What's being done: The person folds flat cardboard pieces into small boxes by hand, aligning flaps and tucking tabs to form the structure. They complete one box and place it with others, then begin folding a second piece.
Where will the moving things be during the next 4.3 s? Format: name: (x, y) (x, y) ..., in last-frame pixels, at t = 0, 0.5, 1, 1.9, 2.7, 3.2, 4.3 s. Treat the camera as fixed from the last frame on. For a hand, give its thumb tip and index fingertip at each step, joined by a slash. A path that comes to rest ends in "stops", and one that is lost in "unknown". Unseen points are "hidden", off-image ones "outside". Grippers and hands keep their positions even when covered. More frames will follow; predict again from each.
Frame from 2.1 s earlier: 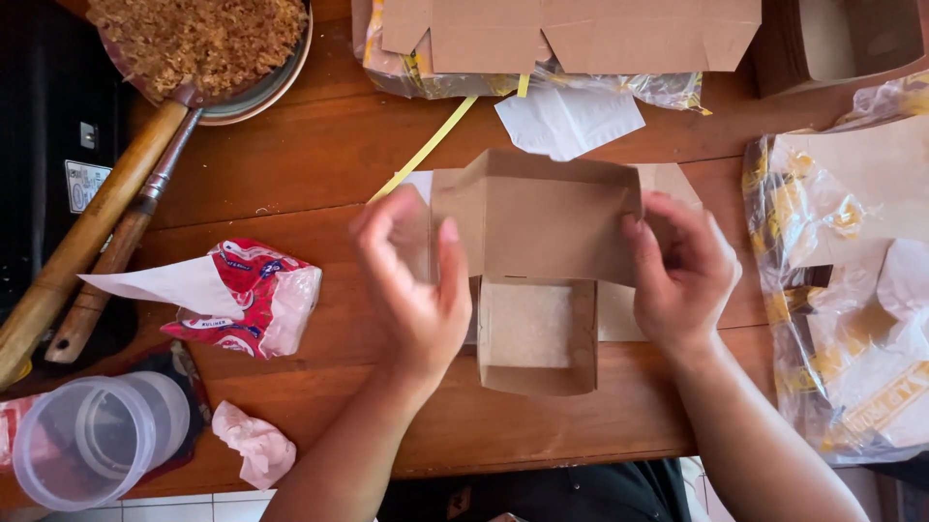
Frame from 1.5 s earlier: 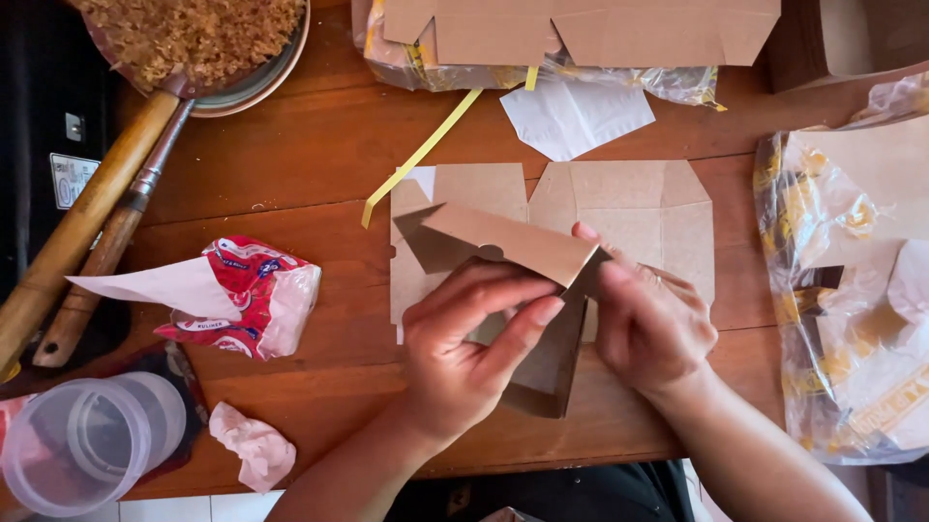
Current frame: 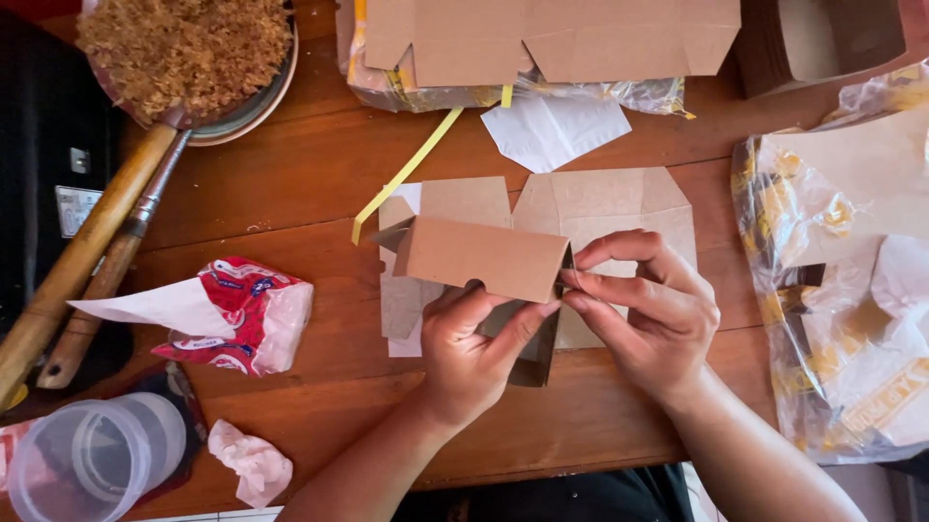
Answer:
brown cardboard box with lid: (486, 283) (473, 277) (470, 301) (470, 275) (584, 290) (548, 295) (545, 287)
left hand: (553, 302)/(540, 298) (535, 304)/(522, 312) (523, 304)/(503, 288) (534, 306)/(516, 336) (537, 394)/(556, 371) (468, 273)/(469, 260) (498, 297)/(488, 282)
right hand: (567, 298)/(572, 285) (568, 300)/(570, 288) (569, 294)/(573, 281) (552, 290)/(557, 289) (656, 211)/(666, 228) (646, 220)/(680, 239) (548, 296)/(554, 270)

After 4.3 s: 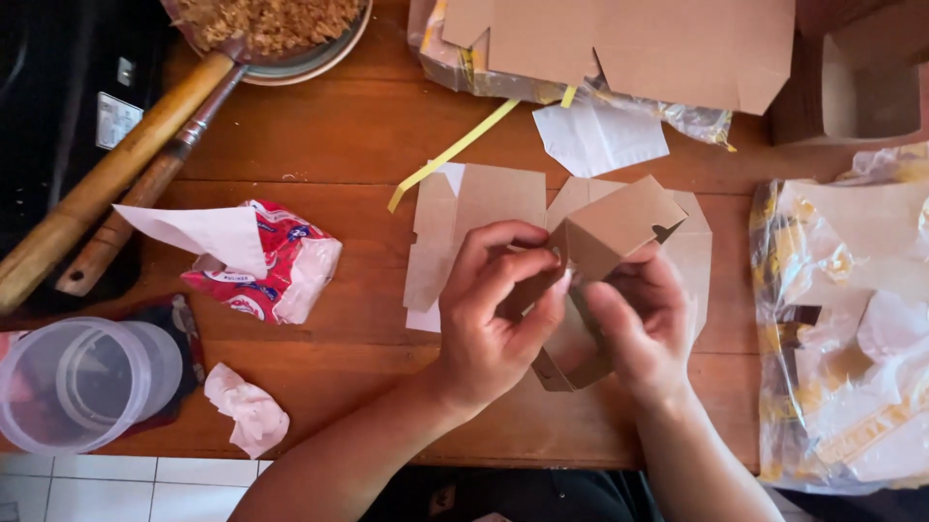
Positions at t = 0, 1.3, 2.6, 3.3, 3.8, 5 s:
brown cardboard box with lid: (598, 276) (596, 277) (620, 263) (611, 259) (602, 271) (566, 291)
left hand: (563, 274)/(556, 258) (558, 277)/(555, 263) (571, 274)/(561, 263) (586, 279)/(572, 235) (562, 283)/(558, 230) (508, 243)/(515, 199)
right hand: (591, 287)/(598, 265) (596, 279)/(597, 272) (593, 271)/(602, 280) (590, 268)/(589, 262) (575, 276)/(577, 285) (612, 244)/(604, 209)

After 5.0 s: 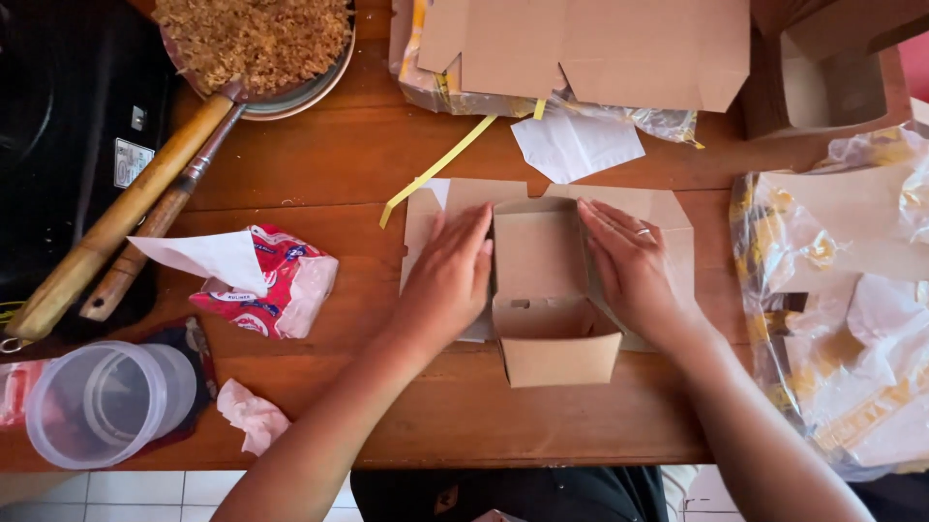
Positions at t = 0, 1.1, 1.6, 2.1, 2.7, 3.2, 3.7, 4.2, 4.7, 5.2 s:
brown cardboard box with lid: (549, 290) (545, 290) (547, 291) (549, 292) (557, 350) (578, 309) (565, 326) (589, 283) (819, 190) outside
left hand: (490, 248)/(494, 206) (509, 240)/(519, 205) (521, 240)/(525, 188) (524, 240)/(507, 205) (561, 273)/(561, 257) (561, 300)/(563, 253) (509, 339)/(510, 291) (517, 313)/(524, 289) (724, 204)/(699, 167) (867, 78)/(874, 7)
right hand: (590, 243)/(580, 210) (565, 242)/(559, 220) (544, 227)/(536, 191) (556, 233)/(562, 198) (590, 265)/(586, 275) (600, 273)/(574, 251) (627, 308)/(586, 304) (619, 276)/(620, 256) (852, 206)/(863, 182) outside

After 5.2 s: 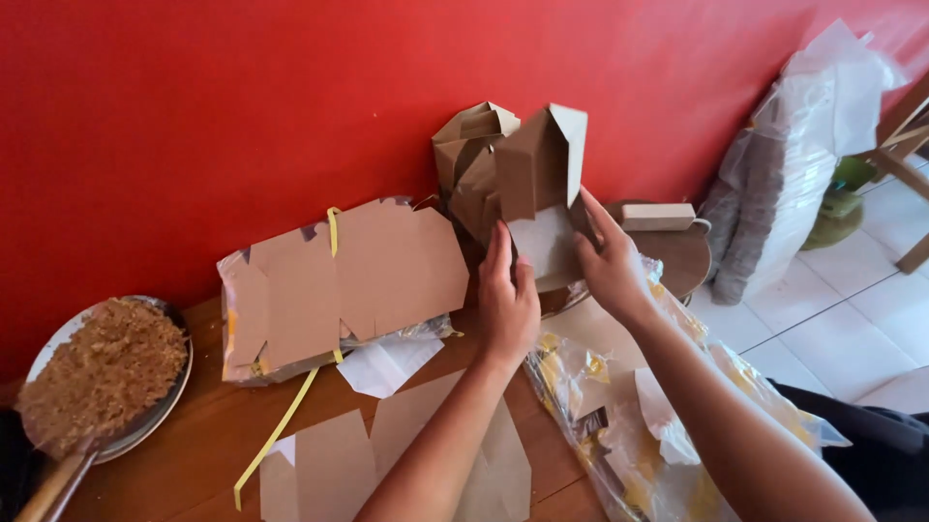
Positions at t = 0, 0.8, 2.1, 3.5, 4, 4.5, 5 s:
brown cardboard box with lid: (544, 203) (537, 228) (531, 218) (539, 222) (527, 249) stops
flat die-cut cardboard blank: (395, 464) (395, 464) (395, 464) (395, 464) (395, 464) (395, 464) (405, 447)
left hand: (521, 260)/(502, 222) (502, 248)/(479, 221) (505, 193)/(469, 182) (516, 181)/(502, 167) (485, 226)/(454, 197) (361, 490)/(355, 457) outside
right hand: (577, 236)/(579, 187) (567, 249)/(553, 229) (550, 189)/(566, 143) (528, 167)/(533, 162) (520, 199)/(554, 156) (452, 405)/(453, 387) outside

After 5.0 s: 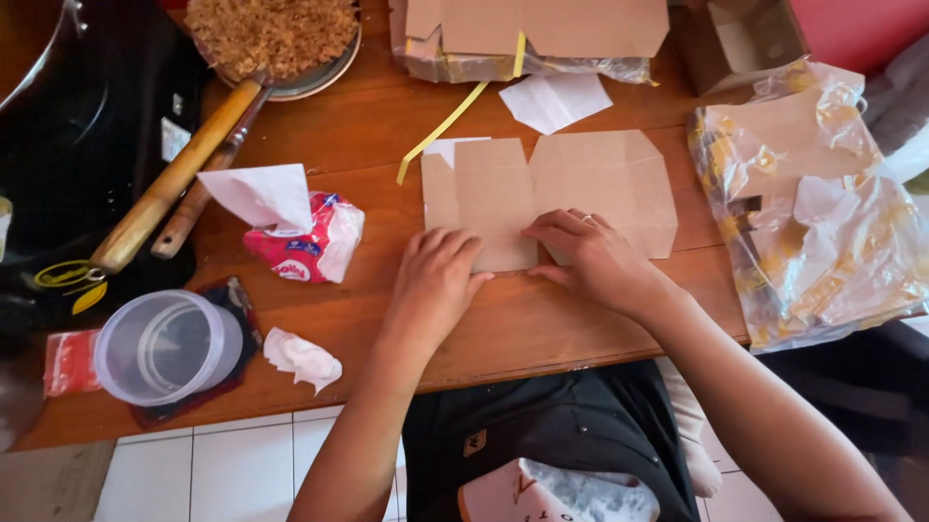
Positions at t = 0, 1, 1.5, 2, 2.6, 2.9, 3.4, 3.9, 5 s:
flat die-cut cardboard blank: (549, 200) (562, 208) (562, 210) (562, 216) (564, 219) (563, 222) (566, 219) (566, 224) (576, 220)
left hand: (482, 280)/(480, 245) (487, 246)/(489, 241) (487, 243)/(499, 206) (530, 249)/(506, 226) (523, 241)/(506, 224) (510, 231)/(506, 223) (507, 233)/(481, 189) (519, 223)/(500, 169) (473, 203)/(466, 157)
right hand: (531, 275)/(532, 236) (535, 237)/(528, 223) (538, 236)/(541, 178) (521, 184)/(534, 139) (512, 175)/(511, 137) (514, 178)/(511, 139) (510, 182)/(508, 175) (524, 210)/(519, 158) (528, 216)/(515, 178)

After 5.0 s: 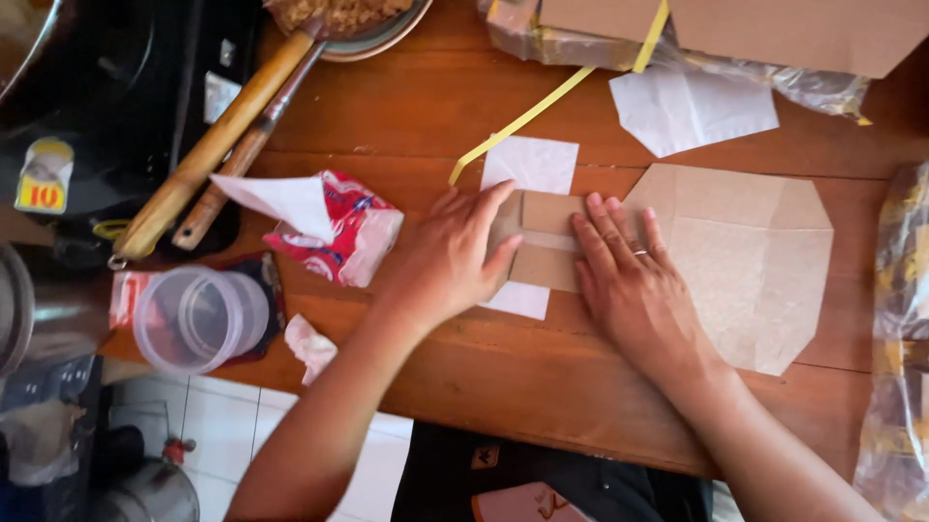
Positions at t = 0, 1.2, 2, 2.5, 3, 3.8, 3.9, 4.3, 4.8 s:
flat die-cut cardboard blank: (653, 261) (645, 267) (659, 270) (654, 274) (651, 267) (668, 277) (672, 273) (668, 264) (666, 264)
left hand: (511, 242)/(513, 183) (486, 276)/(478, 261) (501, 274)/(477, 212) (628, 342)/(632, 261) (614, 301)/(620, 281) (674, 203)/(680, 191) (675, 203)/(680, 191) (671, 198)/(677, 187) (678, 196)/(683, 186)
right hand: (579, 266)/(575, 216) (516, 283)/(508, 255) (548, 275)/(562, 241) (664, 231)/(686, 183) (656, 237)/(676, 181) (698, 207)/(699, 158) (706, 199)/(703, 164) (702, 189)/(717, 170) (697, 191)/(721, 164)

